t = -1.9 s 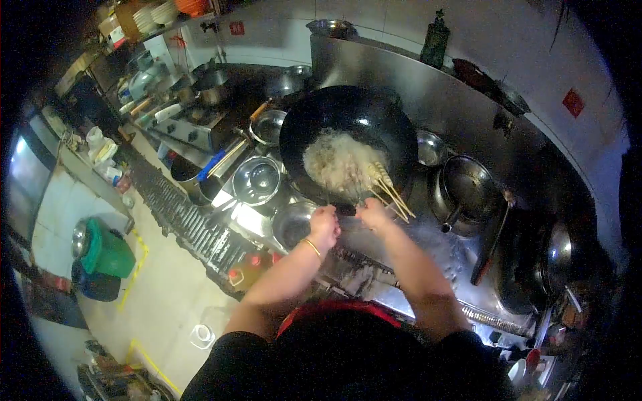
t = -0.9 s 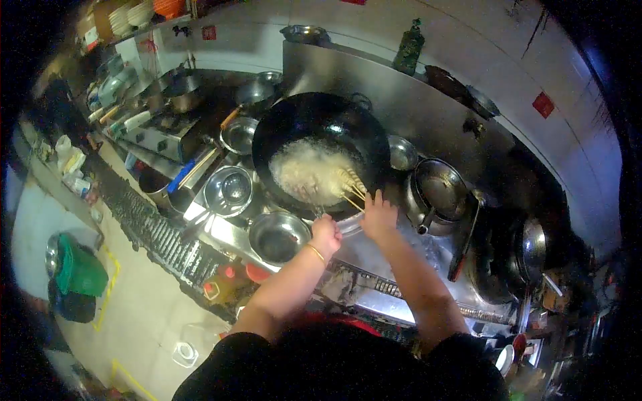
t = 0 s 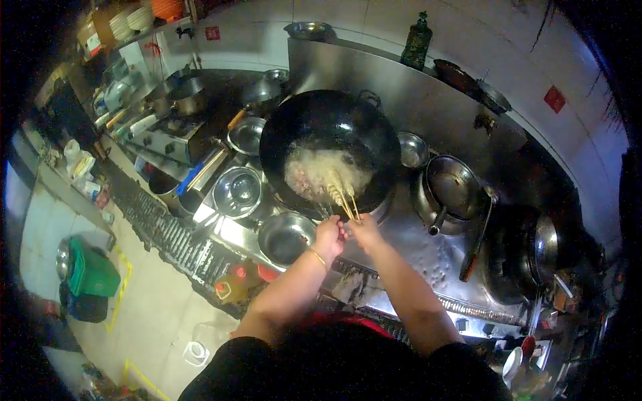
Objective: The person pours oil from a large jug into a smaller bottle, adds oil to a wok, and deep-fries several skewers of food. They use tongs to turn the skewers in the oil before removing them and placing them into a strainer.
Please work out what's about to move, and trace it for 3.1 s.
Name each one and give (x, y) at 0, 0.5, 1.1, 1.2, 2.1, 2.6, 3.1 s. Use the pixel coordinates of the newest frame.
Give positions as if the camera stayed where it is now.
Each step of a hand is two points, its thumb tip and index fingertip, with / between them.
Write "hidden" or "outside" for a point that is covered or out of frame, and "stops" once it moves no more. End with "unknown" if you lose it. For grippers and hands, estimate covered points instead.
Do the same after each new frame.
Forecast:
bunch of meat skewers on metal sticks: (311, 191) (310, 195) (313, 185) (310, 188) (320, 183) (334, 187) (337, 193)
left hand: (337, 216)/(338, 220) (339, 227)/(345, 231) (229, 288)/(236, 288) (231, 268)/(239, 268) (282, 200)/(288, 204) (244, 293)/(252, 300) (255, 298)/(263, 297)
right hand: (351, 219)/(351, 222) (340, 216)/(349, 206) (325, 221)/(323, 224) (327, 224)/(324, 228) (351, 218)/(354, 219) (373, 214)/(373, 211) (366, 215)/(372, 210)

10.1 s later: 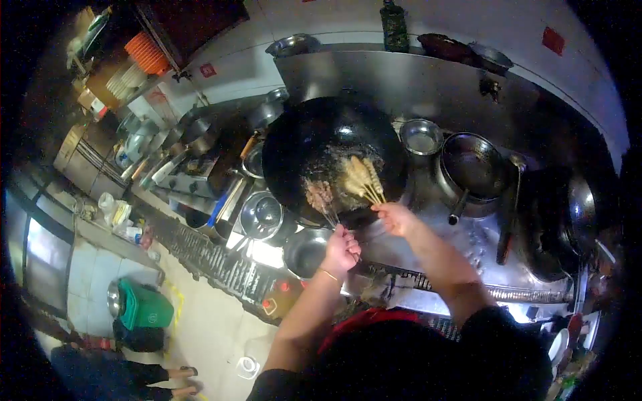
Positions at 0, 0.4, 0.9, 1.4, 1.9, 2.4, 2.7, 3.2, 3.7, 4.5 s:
bunch of meat skewers on metal sticks: (321, 198) (324, 198) (328, 200) (319, 201) (314, 199) (314, 191) (315, 193) (312, 195) (305, 191) (314, 189)
bunch of pale spiral skewers on bamboo sticks: (364, 179) (364, 194) (370, 192) (360, 193) (371, 193) (364, 189) (366, 190) (364, 190) (355, 182) (356, 186)
left hand: (340, 224)/(346, 231) (348, 224)/(353, 225) (354, 223)/(356, 224) (344, 226)/(349, 229) (340, 232)/(345, 235) (341, 231)/(345, 233) (341, 231)/(346, 234) (341, 230)/(347, 233) (334, 230)/(340, 231) (350, 222)/(354, 223)
right hand: (378, 206)/(375, 209) (379, 214)/(378, 219) (387, 209)/(391, 206) (382, 214)/(384, 219) (398, 232)/(399, 239) (397, 228)/(395, 234) (396, 226)/(396, 232) (394, 213)/(394, 201) (381, 216)/(374, 216) (381, 209)/(382, 205)

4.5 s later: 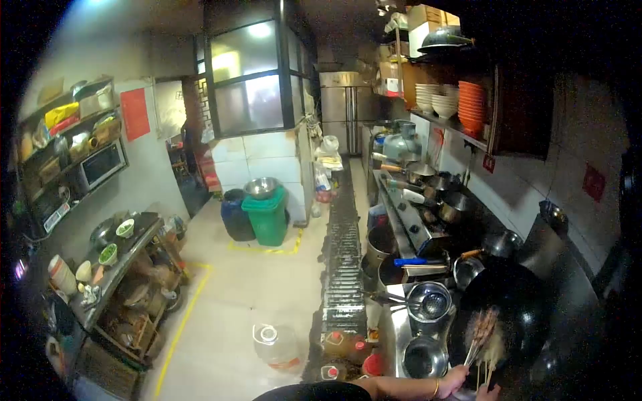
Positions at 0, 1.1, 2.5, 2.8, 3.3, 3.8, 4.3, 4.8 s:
bunch of pale spiral skewers on bamboo sticks: (491, 356) (501, 347) (500, 358) (496, 353) (494, 349) (493, 349) (501, 349) (515, 344)

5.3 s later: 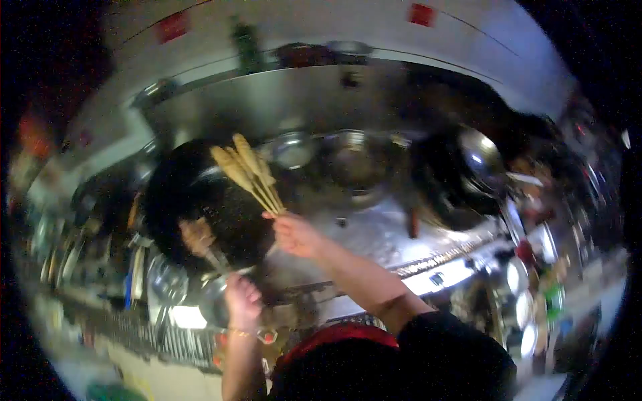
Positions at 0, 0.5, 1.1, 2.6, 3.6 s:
bunch of meat skewers on metal sticks: (202, 242) (229, 228) (234, 232) (230, 244) (232, 240)
bunch of pale spiral skewers on bamboo sticks: (248, 173) (480, 156) (474, 170) hidden hidden
left hand: (235, 273)/(238, 281) (256, 250)/(261, 249) (263, 248)/(268, 248) (271, 243)/(278, 241) (244, 321)/(255, 320)
right hand: (281, 219)/(271, 214) (480, 164)/(471, 162) (344, 270)/(341, 265) (262, 238)/(261, 234) (256, 247)/(257, 256)

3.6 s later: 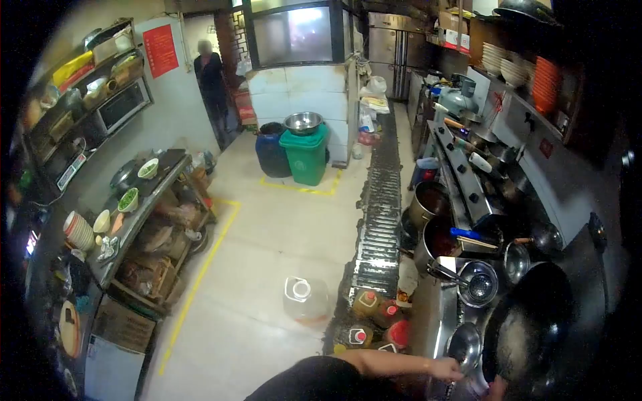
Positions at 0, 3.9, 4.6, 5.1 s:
bunch of meat skewers on metal sticks: (510, 356) (521, 344) (516, 357) (518, 358)
left hand: (461, 376)/(451, 379) (286, 373)/(285, 372) (300, 351)/(299, 353) (306, 351)/(305, 352)
right hand: (498, 376)/(492, 377) (500, 377)/(501, 375) (504, 390)/(508, 388) (501, 382)/(497, 381)

